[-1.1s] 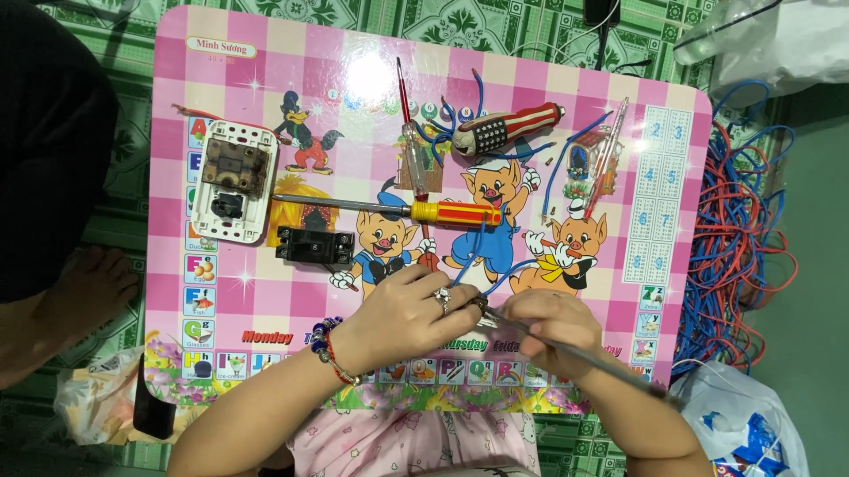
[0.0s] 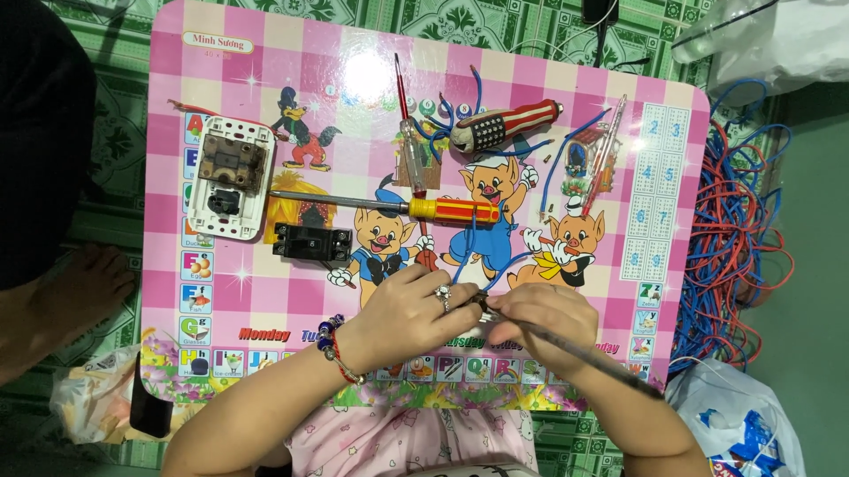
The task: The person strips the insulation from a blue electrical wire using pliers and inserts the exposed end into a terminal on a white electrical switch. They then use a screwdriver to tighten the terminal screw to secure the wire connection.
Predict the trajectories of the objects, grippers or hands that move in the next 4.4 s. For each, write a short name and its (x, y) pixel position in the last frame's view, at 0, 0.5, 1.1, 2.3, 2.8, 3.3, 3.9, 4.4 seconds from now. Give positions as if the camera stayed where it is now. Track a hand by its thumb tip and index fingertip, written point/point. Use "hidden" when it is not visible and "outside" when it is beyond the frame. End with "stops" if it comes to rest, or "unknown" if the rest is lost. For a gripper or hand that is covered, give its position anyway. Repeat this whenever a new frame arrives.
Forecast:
white switch with blue wires: (483, 311) (483, 310) (484, 309) (474, 292) (454, 262) (447, 265) (447, 265) (426, 261)
thin gray metal screwdriver: (578, 351) (581, 336) (579, 336) (636, 255) (665, 200) (642, 157) (607, 213) (607, 213)
black circuit breaker: (312, 244) (312, 244) (312, 244) (312, 244) (312, 244) (312, 244) (347, 322) (426, 331)
left hand: (482, 315)/(477, 308) (483, 317)/(478, 312) (481, 315)/(478, 315) (484, 310)/(481, 310) (473, 320)/(466, 311) (372, 255)/(361, 215) (364, 335)/(360, 293) (418, 342)/(436, 311)
right hand: (491, 331)/(505, 314) (490, 327)/(512, 309) (529, 327)/(496, 303) (611, 258)/(577, 269) (661, 194)/(628, 220) (620, 181)/(618, 223) (549, 267)/(542, 243) (443, 313)/(430, 305)

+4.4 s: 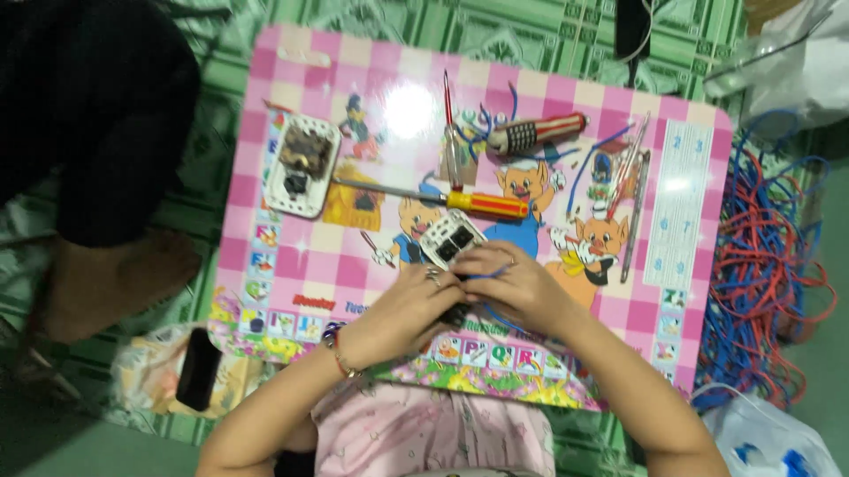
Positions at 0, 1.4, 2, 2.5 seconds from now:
white switch with blue wires: (458, 245) (487, 248) (503, 255) (518, 255)
black circuit breaker: (452, 314) hidden (432, 267) (431, 267)
left hand: (445, 325)/(463, 296) (440, 280)/(456, 255) (429, 274)/(440, 248) (426, 284)/(441, 245)
right hand: (470, 291)/(459, 284) (471, 297)/(467, 287) (481, 279)/(477, 278) (490, 290)/(476, 274)

